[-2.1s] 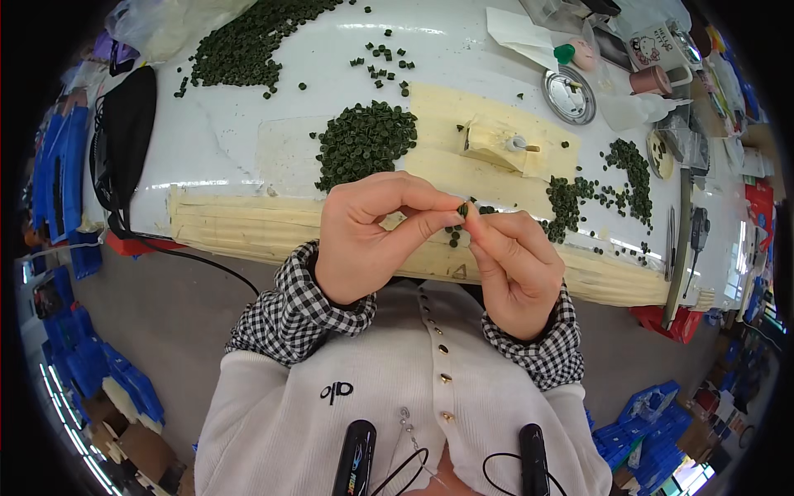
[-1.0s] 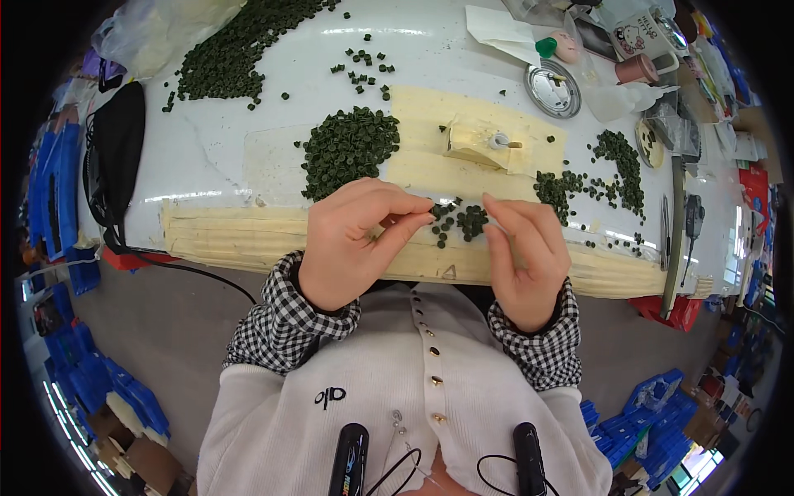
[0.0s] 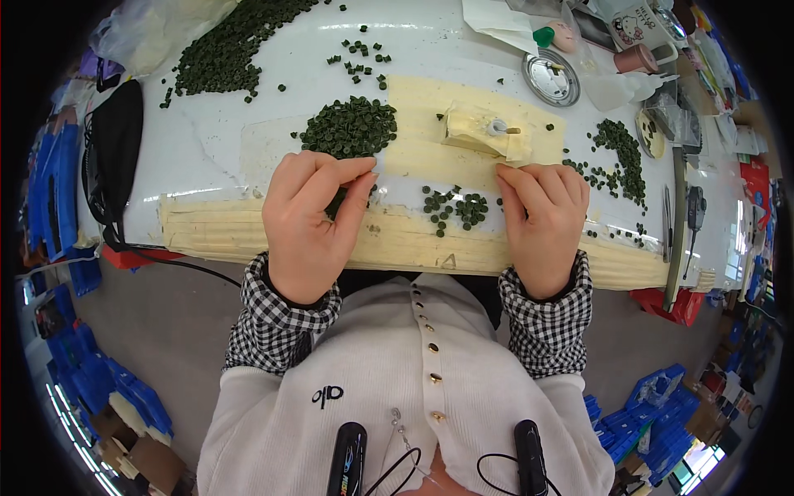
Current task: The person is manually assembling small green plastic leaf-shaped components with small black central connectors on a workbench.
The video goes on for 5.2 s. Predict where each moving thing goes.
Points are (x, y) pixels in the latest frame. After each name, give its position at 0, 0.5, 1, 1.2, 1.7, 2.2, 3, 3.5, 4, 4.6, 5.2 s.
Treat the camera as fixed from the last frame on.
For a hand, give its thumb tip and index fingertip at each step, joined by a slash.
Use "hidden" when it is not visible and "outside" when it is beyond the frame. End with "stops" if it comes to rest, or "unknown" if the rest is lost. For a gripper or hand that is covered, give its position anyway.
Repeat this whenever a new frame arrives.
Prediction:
small green leaf piece: hidden hidden hidden (408, 187) (440, 207) (452, 217) (451, 210) (461, 221) (460, 218) (454, 215) (455, 210)
small dark connector: hidden hidden (483, 201) (483, 212) (483, 216) (463, 213) (453, 210) (464, 221) (462, 218) (456, 215) (457, 210)
left hand: (362, 181)/(364, 168) (376, 194)/(373, 182) (384, 187)/(392, 178) (399, 198)/(398, 189) (423, 209)/(443, 196) (435, 217)/(449, 202) (432, 206)/(451, 199) (443, 232)/(451, 204) (439, 235)/(447, 210) (431, 226)/(439, 210) (434, 223)/(439, 206)
right hand: (507, 184)/(510, 173) (506, 201)/(513, 191) (488, 213)/(489, 191) (489, 219)/(481, 198) (485, 224)/(475, 208) (464, 227)/(472, 211) (457, 228)/(459, 206) (464, 230)/(471, 212) (465, 226)/(471, 208) (460, 235)/(460, 211) (470, 226)/(476, 200)

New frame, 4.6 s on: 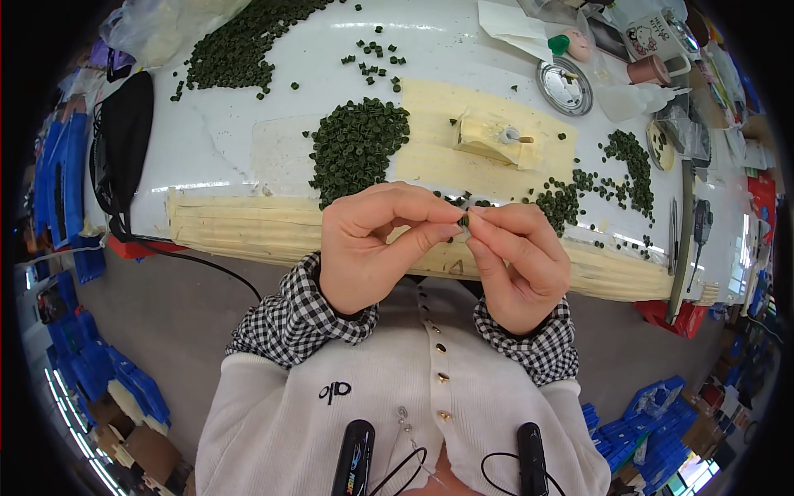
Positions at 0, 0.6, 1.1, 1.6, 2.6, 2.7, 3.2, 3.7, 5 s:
glue needle with wooden handle: (525, 139) (525, 139) (525, 137) (518, 202) (527, 134) stops
small green leaf piece: (463, 221) (465, 216) (456, 199) (461, 211) (457, 212) (456, 211) (450, 202) (449, 207) (452, 215)
small dark connector: (465, 221) (466, 216) (458, 199) (462, 211) (458, 212) (458, 211) (451, 202) (452, 207) (454, 215)
left hand: (440, 231)/(448, 215) (443, 228)/(448, 211) (435, 212)/(439, 195) (441, 224)/(446, 204) (436, 220)/(442, 206) (435, 219)/(440, 205) (429, 217)/(433, 197) (430, 217)/(441, 199) (432, 224)/(440, 207)
right hand: (468, 241)/(470, 217) (478, 233)/(486, 207) (532, 152)/(546, 139) (511, 202)/(513, 187) (534, 134)/(549, 132) (533, 135)/(547, 130) (526, 158)/(536, 138) (465, 233)/(458, 199) (468, 237)/(458, 205)

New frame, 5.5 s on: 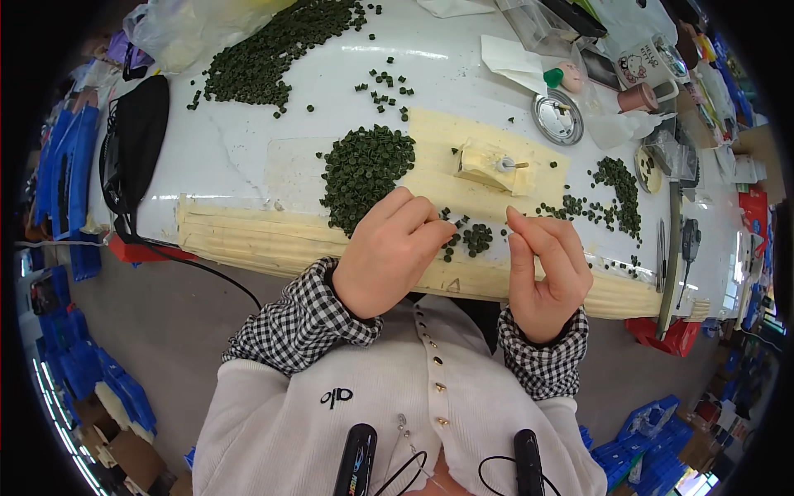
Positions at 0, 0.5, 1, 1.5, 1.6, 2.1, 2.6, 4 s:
left hand: (436, 241)/(447, 230) (390, 109)/(376, 97) outside outside outside outside outside outside

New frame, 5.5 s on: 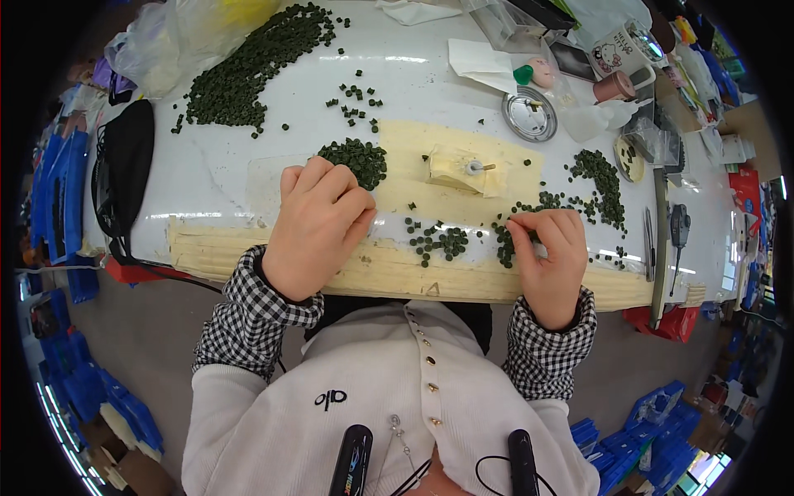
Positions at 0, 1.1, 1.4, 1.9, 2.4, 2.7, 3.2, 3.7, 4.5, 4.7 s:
small green leaf piece: hidden (424, 240) (427, 237) (427, 236) (430, 235) (433, 239) (432, 238) (430, 225) stops
left hand: (362, 213)/(364, 205) (409, 252)/(425, 229) (414, 249)/(425, 227) (415, 246)/(424, 226) (416, 244)/(422, 223) (418, 248)/(425, 231) (417, 248)/(424, 229) (414, 238)/(419, 218) stops
right hand: (518, 226)/(525, 223) (456, 249)/(456, 228) (455, 250)/(458, 225) (455, 248)/(452, 223) (447, 250)/(447, 228) (443, 250)/(444, 231) (440, 251)/(437, 229) (434, 248)/(432, 220) (438, 252)/(437, 221) (438, 253)/(437, 220)

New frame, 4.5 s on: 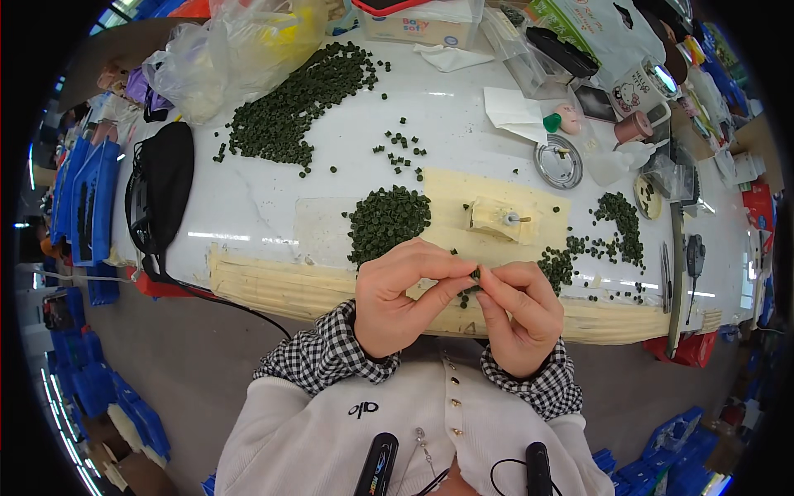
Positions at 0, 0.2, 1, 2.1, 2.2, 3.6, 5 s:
glue needle with wooden handle: (524, 219) (524, 219) (524, 219) (524, 219) (524, 219) (555, 233) (522, 213)
right hand: (477, 295)/(479, 269) (478, 295)/(479, 268) (476, 294)/(476, 267) (481, 299)/(481, 275) (482, 299)/(482, 276) (551, 237)/(559, 225) (530, 215)/(535, 207)

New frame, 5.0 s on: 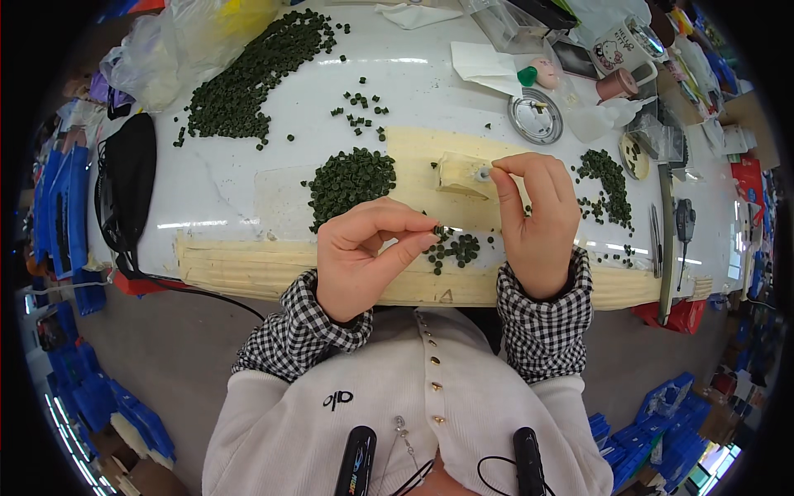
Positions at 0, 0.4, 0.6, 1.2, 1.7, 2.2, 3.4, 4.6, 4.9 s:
small green leaf piece: hidden hidden hidden hidden hidden hidden hidden (380, 226) (436, 254)
small dark connector: hidden hidden hidden hidden hidden hidden hidden (530, 223) (506, 239)
left hand: (422, 245)/(429, 226) (424, 246)/(429, 224) (425, 246)/(433, 226) (426, 246)/(433, 229) (427, 249)/(434, 231) (427, 253)/(434, 234) (364, 225)/(370, 213) (377, 236)/(375, 227) (419, 254)/(431, 244)
right hand: (505, 171)/(510, 162) (459, 258)/(455, 223) (455, 260)/(448, 223) (452, 263)/(445, 228) (456, 268)/(449, 232) (454, 269)/(445, 236) (536, 212)/(541, 207) (534, 230)/(534, 218) (512, 245)/(500, 225)

